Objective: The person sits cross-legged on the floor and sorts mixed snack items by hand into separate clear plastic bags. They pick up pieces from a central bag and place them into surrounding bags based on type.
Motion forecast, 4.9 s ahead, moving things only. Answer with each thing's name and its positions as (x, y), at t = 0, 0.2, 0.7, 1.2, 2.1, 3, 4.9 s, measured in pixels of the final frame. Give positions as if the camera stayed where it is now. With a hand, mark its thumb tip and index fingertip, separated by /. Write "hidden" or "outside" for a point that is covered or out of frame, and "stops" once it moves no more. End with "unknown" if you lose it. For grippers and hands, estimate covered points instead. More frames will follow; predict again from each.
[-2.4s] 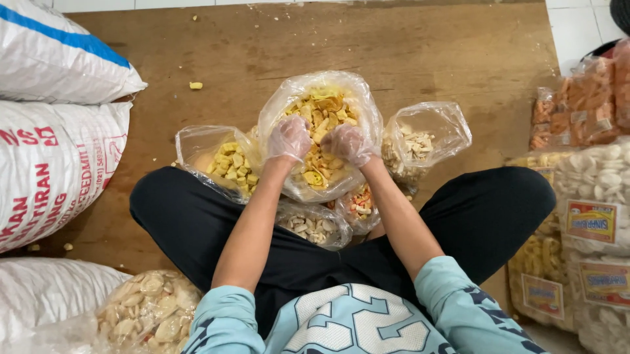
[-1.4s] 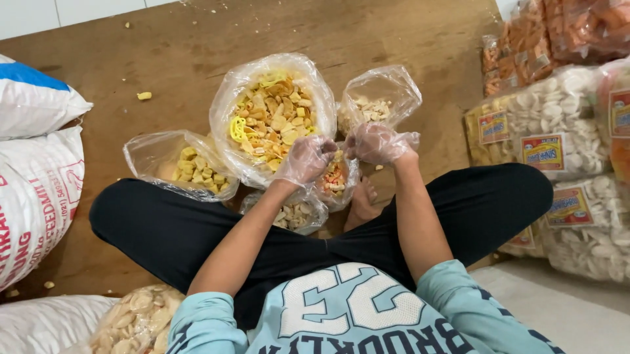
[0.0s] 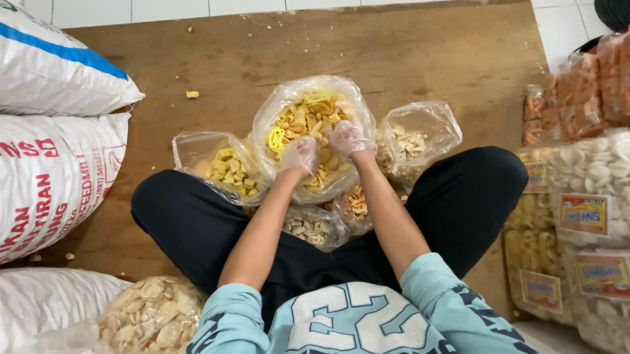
handful of mixed snack chips: hidden hidden hidden (320, 135) (307, 123) hidden hidden
left hand: (319, 146)/(315, 157) (313, 146)/(311, 156) (317, 159)/(313, 156) (321, 129)/(314, 123) (297, 117)/(295, 113) (298, 131)/(299, 128) (316, 137)/(316, 131)
right hand: (321, 134)/(333, 133) (313, 133)/(332, 134) (309, 129)/(337, 134) (313, 116)/(326, 138) (318, 107)/(319, 107) (309, 131)/(314, 132) (314, 139)/(311, 131)

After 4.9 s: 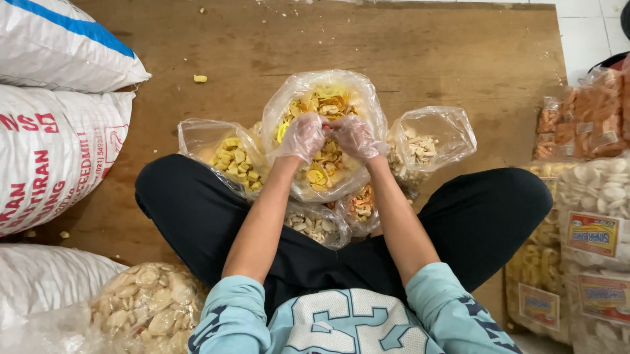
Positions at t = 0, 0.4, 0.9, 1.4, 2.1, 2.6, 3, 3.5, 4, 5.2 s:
small red-orange snack piece: (326, 127) (311, 118) (310, 121) hidden hidden hidden hidden hidden hidden hidden
left hand: (329, 137)/(329, 132) (313, 124)/(313, 127) (312, 125)/(311, 127) (331, 145)/(328, 153) (384, 198)/(377, 208) (336, 165)/(333, 172) (315, 147)/(318, 154) (313, 142)/(319, 149) (311, 134)/(316, 148) (329, 140)/(335, 139)
right hand: (327, 140)/(325, 132) (318, 136)/(323, 132) (308, 159)/(310, 156) (345, 141)/(343, 139) (401, 190)/(407, 188) (361, 149)/(361, 152) (332, 134)/(336, 133) (329, 131)/(332, 132) (329, 139)/(328, 136) (330, 134)/(330, 131)

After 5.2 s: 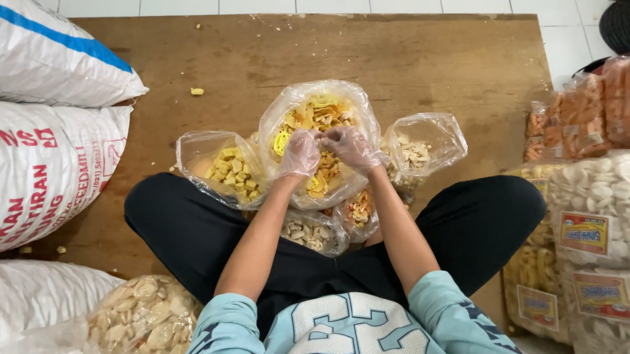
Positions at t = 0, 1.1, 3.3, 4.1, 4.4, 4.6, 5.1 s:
left hand: (319, 148)/(324, 146) (384, 132)/(383, 123) (292, 143)/(297, 150) (298, 151)/(294, 157) (298, 145)/(294, 147) (295, 147)/(291, 148) (333, 154)/(331, 151)
right hand: (319, 142)/(320, 138) (371, 129)/(372, 122) (306, 142)/(316, 139) (329, 147)/(323, 136) (336, 141)/(333, 134) (333, 137)/(332, 132) (322, 137)/(320, 136)

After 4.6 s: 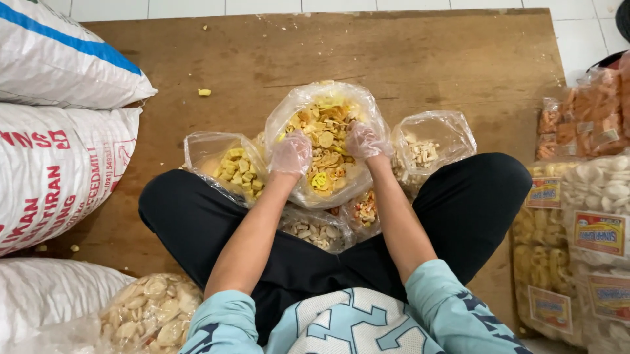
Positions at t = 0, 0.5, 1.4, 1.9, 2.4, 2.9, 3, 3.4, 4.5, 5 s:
yellow cube snack piece: hidden hidden (315, 136) (318, 130) (316, 132) (316, 132) (317, 132) (301, 129) hidden hidden
left hand: (302, 149)/(299, 150) (341, 156)/(339, 153) (326, 142)/(320, 132) (326, 135)/(321, 131) (332, 143)/(322, 129) (324, 138)/(317, 125) (323, 138)/(316, 127) (311, 136)/(302, 127) (209, 156)/(196, 142) (296, 143)/(288, 131)
right hand: (341, 138)/(340, 134) (330, 139)/(328, 137) (316, 132)/(316, 123) (317, 131)/(320, 120) (318, 133)/(311, 118) (316, 136)/(314, 120) (314, 137)/(311, 121) (301, 133)/(298, 120) (238, 158)/(229, 142) (332, 112)/(333, 105)

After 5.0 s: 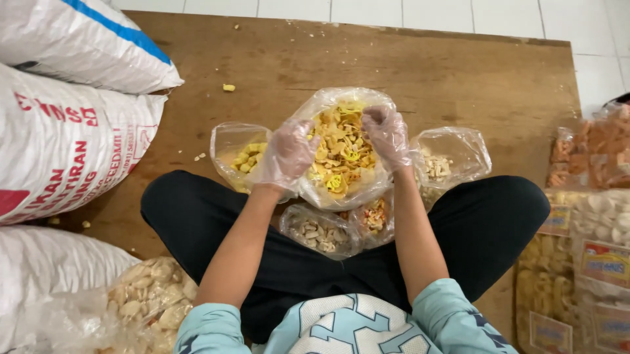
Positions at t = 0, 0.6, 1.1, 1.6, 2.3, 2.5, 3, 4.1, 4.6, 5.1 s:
yellow cube snack piece: hidden hidden hidden hidden hidden hidden (351, 138) (346, 136) (302, 141) (269, 149)
left hand: (322, 144)/(315, 131) (336, 171)/(331, 171) (339, 176)/(332, 173) (337, 172)/(333, 171) (344, 142)/(343, 140) (347, 144)/(343, 142) (339, 136)/(341, 135) (341, 137)/(336, 131) (306, 142)/(302, 135) (259, 139)/(253, 136)
right hand: (361, 117)/(362, 111) (354, 145)/(356, 139) (355, 148)/(350, 136) (343, 150)/(344, 141) (335, 144)/(333, 141) (338, 147)/(338, 143) (331, 144)/(336, 137) (329, 146)/(332, 140) (288, 156)/(299, 135) (276, 141)/(267, 133)

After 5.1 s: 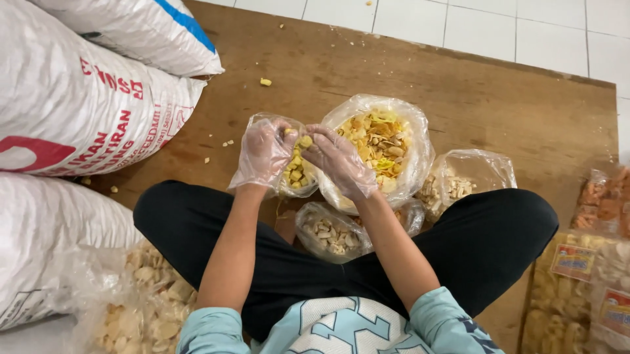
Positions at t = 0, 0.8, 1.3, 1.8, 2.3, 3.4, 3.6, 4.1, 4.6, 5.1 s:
left hand: (296, 131)/(291, 129) (322, 126)/(313, 130) (368, 171)/(361, 153) (373, 164)/(349, 141) (373, 159)/(351, 140) (380, 160)/(353, 142) (382, 157)/(355, 141) (379, 149)/(354, 135) (364, 153)/(349, 133) (363, 147)/(351, 132)
right hand: (314, 136)/(305, 127) (366, 115)/(356, 108) (379, 156)/(385, 166) (371, 154)/(385, 168) (365, 160)/(385, 170) (369, 159)/(386, 166) (366, 158)/(390, 159) (392, 140)/(388, 155) (407, 153)/(382, 155) (399, 147)/(376, 148)

